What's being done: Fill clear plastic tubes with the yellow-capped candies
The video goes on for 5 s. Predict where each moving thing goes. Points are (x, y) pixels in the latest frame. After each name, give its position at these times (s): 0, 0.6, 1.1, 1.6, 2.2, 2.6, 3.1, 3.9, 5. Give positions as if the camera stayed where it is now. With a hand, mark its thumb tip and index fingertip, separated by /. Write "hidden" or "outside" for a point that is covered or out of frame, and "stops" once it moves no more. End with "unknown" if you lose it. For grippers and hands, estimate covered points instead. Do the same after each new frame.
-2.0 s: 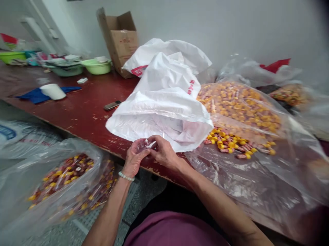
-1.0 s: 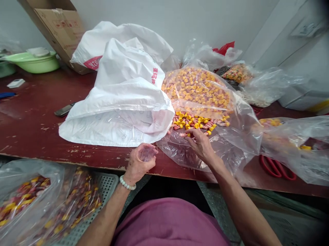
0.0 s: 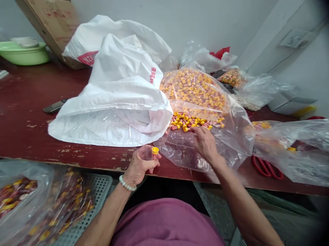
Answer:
clear plastic tube: (148, 154) (153, 157) (153, 158) (146, 157) (157, 162) (157, 163) (154, 160) (152, 156) (157, 163)
yellow-capped candy: (155, 152) (162, 156) hidden hidden hidden hidden hidden hidden hidden
yellow-capped candy: (192, 129) (164, 150) (159, 156) (150, 152) (164, 161) (162, 162) hidden hidden hidden
yellow-capped candy: hidden hidden hidden (173, 127) (166, 151) (156, 157) (154, 154) (151, 151) (154, 159)
left hand: (158, 163)/(155, 154) (160, 166)/(161, 156) (156, 168)/(159, 158) (153, 166)/(152, 154) (158, 169)/(163, 159) (159, 171)/(161, 163) (161, 170)/(159, 161) (158, 166)/(157, 156) (161, 173)/(163, 162)
right hand: (194, 138)/(189, 130) (173, 153)/(162, 146) (171, 167)/(157, 152) (177, 129)/(174, 126) (168, 153)/(160, 150) (168, 158)/(159, 157) (167, 166)/(155, 160) (184, 129)/(184, 127) (161, 124)/(151, 119)

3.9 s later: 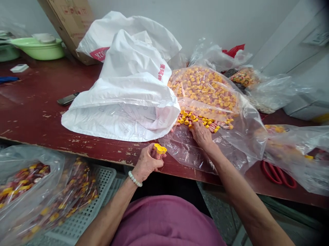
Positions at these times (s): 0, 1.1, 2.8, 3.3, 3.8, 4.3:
clear plastic tube: (157, 152) (162, 159) hidden hidden hidden hidden
yellow-capped candy: (157, 147) (160, 155) hidden hidden hidden hidden
left hand: (163, 163)/(163, 153) (166, 169)/(168, 159) (14, 183)/(4, 185) (117, 130)/(125, 128) (121, 125)/(128, 120) (127, 125)/(126, 124)
right hand: (191, 128)/(192, 126) (170, 120)/(160, 115) (146, 125)/(141, 121) (133, 132)/(135, 128) (144, 131)/(144, 127) (142, 124)/(148, 121)

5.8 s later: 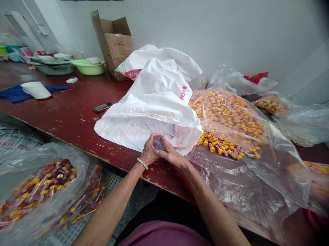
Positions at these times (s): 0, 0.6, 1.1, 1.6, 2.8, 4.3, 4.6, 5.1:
clear plastic tube: (158, 144) (165, 147) (163, 149) (164, 151) (165, 157) (170, 158) (174, 161) (171, 155)
yellow-capped candy: hidden hidden hidden hidden hidden (202, 150) (194, 162) (179, 160)
left hand: (165, 149)/(161, 136) (169, 153)/(167, 141) (167, 157)/(166, 142) (165, 161)/(165, 139) (173, 164)/(173, 150) (181, 170)/(179, 154) (184, 172)/(182, 156) (179, 166)/(177, 151)
right hand: (156, 153)/(157, 137) (164, 154)/(170, 133) (159, 155)/(161, 140) (156, 155)/(158, 146) (211, 149)/(208, 145) (207, 151)/(203, 147) (193, 166)/(189, 156) (203, 157)/(194, 152)

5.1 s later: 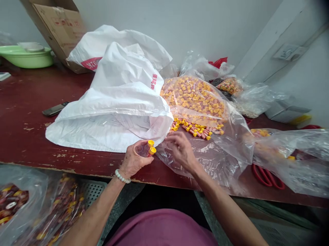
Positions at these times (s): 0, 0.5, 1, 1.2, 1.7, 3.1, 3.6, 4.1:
clear plastic tube: (143, 149) (141, 151) (150, 153) (149, 153) (143, 151) (152, 156) (157, 159) (154, 156)
yellow-capped candy: hidden (173, 129) (156, 150) (153, 154) (149, 150) hidden hidden hidden
yellow-capped candy: hidden hidden hidden hidden hidden (179, 128) (158, 157) hidden
left hand: (153, 157)/(150, 143) (150, 158)/(147, 144) (157, 160)/(158, 147) (155, 161)/(156, 148) (150, 158)/(150, 145) (154, 161)/(158, 148) (156, 162)/(160, 152) (160, 161)/(158, 153)
right hand: (174, 144)/(166, 140) (173, 131)/(171, 127) (163, 150)/(159, 142) (164, 158)/(153, 155) (178, 128)/(176, 126) (178, 130)/(176, 125) (164, 161)/(152, 154) (157, 165)/(151, 156)

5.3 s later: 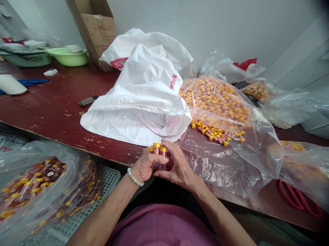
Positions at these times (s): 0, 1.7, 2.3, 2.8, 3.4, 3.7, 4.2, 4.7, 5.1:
clear plastic tube: hidden hidden hidden hidden (136, 134) (121, 131) (104, 135) (130, 139) (138, 141)
right hand: (155, 176)/(164, 143) (127, 163)/(120, 156) (143, 121)/(147, 114) (149, 127)/(149, 120) (133, 136)/(140, 123) (130, 127)/(129, 120) (126, 119)/(127, 115) (137, 139)/(136, 134) (193, 139)/(188, 135)

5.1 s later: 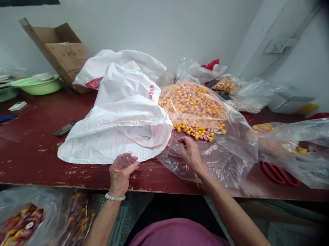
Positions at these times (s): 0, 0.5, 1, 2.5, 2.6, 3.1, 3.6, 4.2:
clear plastic tube: (124, 162) (131, 165) (144, 165) (155, 167) (157, 168) (159, 170) (161, 171) (156, 168)
yellow-capped candy: hidden hidden (182, 136) (161, 163) (163, 163) hidden hidden hidden
yellow-capped candy: hidden hidden hidden hidden (188, 147) (165, 165) (166, 171) (161, 166)
left hand: (140, 162)/(132, 155) (145, 166)/(136, 158) (158, 167)/(151, 158) (162, 172)/(161, 163) (163, 172)/(162, 163) (169, 177)/(167, 169) (169, 179)/(167, 171) (162, 176)/(163, 166)
right hand: (179, 144)/(174, 142) (159, 136)/(159, 129) (186, 138)/(185, 136) (188, 148)/(189, 146) (185, 147)/(185, 146) (167, 176)/(165, 167) (168, 181)/(166, 173) (194, 145)/(195, 141)

